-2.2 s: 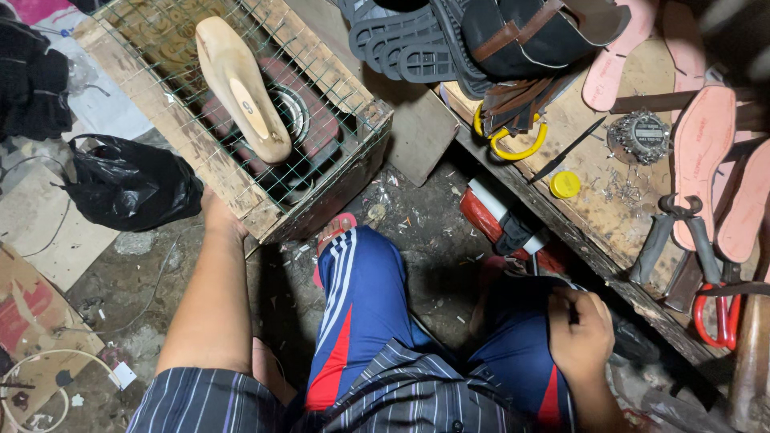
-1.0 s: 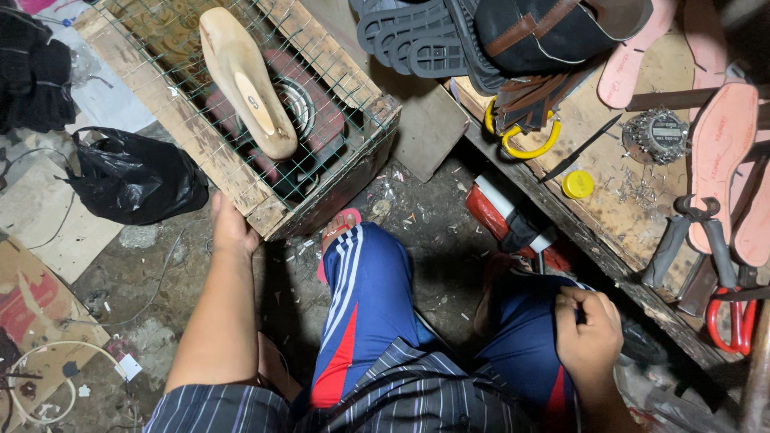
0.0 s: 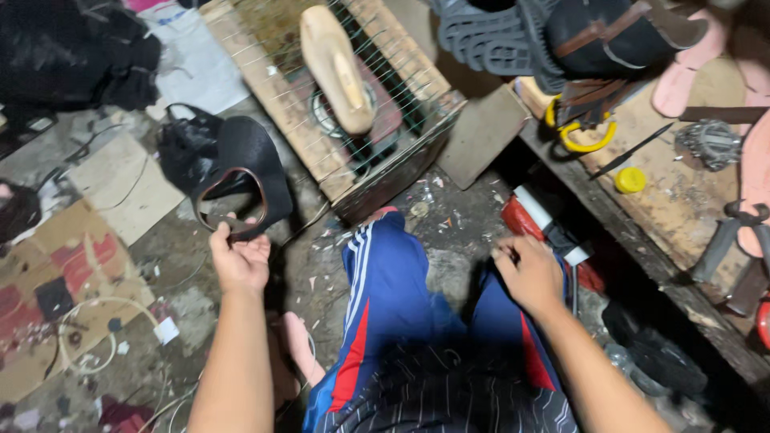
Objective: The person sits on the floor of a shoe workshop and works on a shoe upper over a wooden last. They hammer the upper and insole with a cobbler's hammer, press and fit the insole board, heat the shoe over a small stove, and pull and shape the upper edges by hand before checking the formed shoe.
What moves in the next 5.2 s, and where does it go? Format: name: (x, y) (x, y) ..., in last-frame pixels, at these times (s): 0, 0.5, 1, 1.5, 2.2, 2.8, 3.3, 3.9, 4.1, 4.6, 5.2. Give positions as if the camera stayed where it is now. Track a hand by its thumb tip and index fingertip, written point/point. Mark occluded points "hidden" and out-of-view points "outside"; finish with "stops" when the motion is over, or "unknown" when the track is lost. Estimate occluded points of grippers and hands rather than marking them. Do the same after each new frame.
wooden shoe last: (337, 70) (337, 70) (333, 63) (329, 67) (374, 56) (474, 276) (478, 280) (446, 279) (446, 279) (452, 274) (450, 271)
black shoe upper with brown trim: (244, 174) (349, 224) (593, 280) (615, 291) (604, 305) (711, 322) (658, 344) (477, 249) (462, 258) (468, 274) (464, 273)
left hand: (222, 220)/(235, 210) (284, 283)/(285, 256) (390, 113)/(340, 94) (284, 90)/(275, 72) (405, 84)/(353, 37) (429, 268)/(453, 250) (429, 300)/(437, 269) (359, 241)/(402, 227) (401, 260)/(402, 227) (387, 255)/(373, 234) (382, 254)/(388, 243)
right hand: (494, 252)/(499, 244) (419, 201)/(414, 190) (637, 307)/(629, 292) (704, 318)/(699, 311) (655, 315)/(644, 307) outside (764, 354)/(742, 339) (565, 255)/(562, 237) (540, 255)/(539, 243) (547, 270)/(545, 270) (539, 278)/(539, 277)

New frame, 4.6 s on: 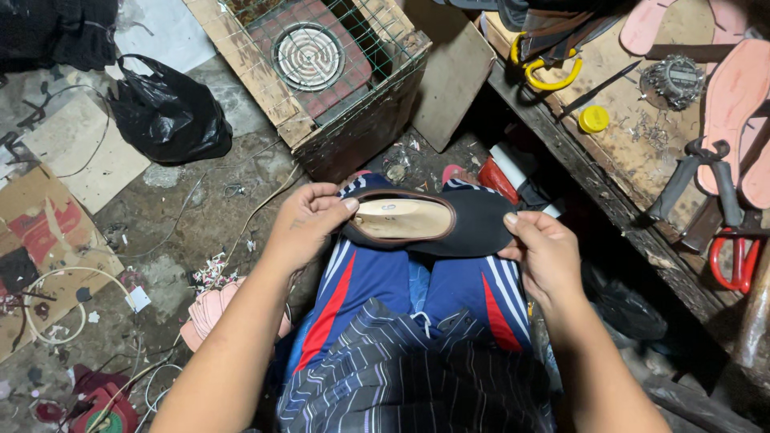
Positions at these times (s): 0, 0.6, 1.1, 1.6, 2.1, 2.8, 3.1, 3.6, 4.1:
wooden shoe last: (415, 220) (412, 218) (411, 219) (411, 222) (419, 224) (437, 224) (439, 225) (444, 230) (453, 235)
black shoe upper with brown trim: (433, 223) (429, 221) (429, 224) (427, 227) (433, 230) (450, 231) (452, 231) (457, 232) (465, 234)
left hand: (349, 203)/(337, 185) (344, 201)/(352, 193) (342, 198)/(355, 190) (344, 203)/(361, 198) (345, 209)/(357, 198) (364, 206)/(369, 204) (366, 211)/(368, 208) (368, 217)/(367, 208) (374, 236)/(382, 218)
right hand: (512, 217)/(511, 218) (505, 225)/(505, 226) (510, 221)/(507, 226) (506, 230)/(505, 229) (514, 226)/(516, 227) (527, 234)/(527, 237) (528, 232)/(528, 237) (540, 230)/(540, 237) (553, 218)/(552, 221)

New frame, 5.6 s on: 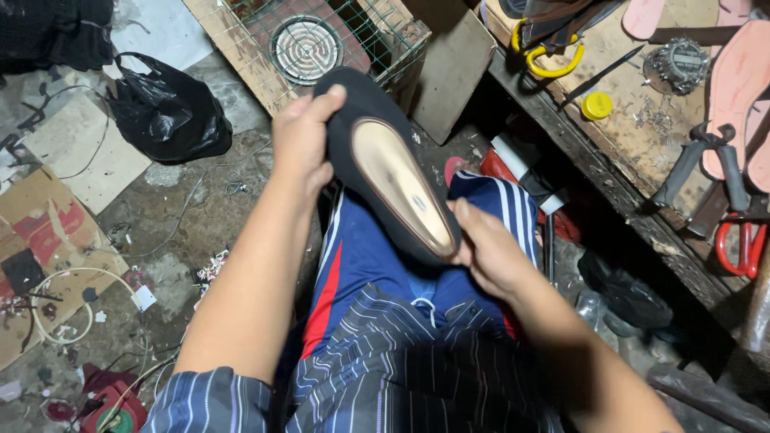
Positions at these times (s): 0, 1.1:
wooden shoe last: (392, 176) (347, 195)
black shoe upper with brown trim: (385, 168) (370, 200)
left hand: (340, 93)/(346, 94) (307, 162)/(323, 158)
right hand: (461, 198)/(428, 204) (436, 244)/(430, 231)

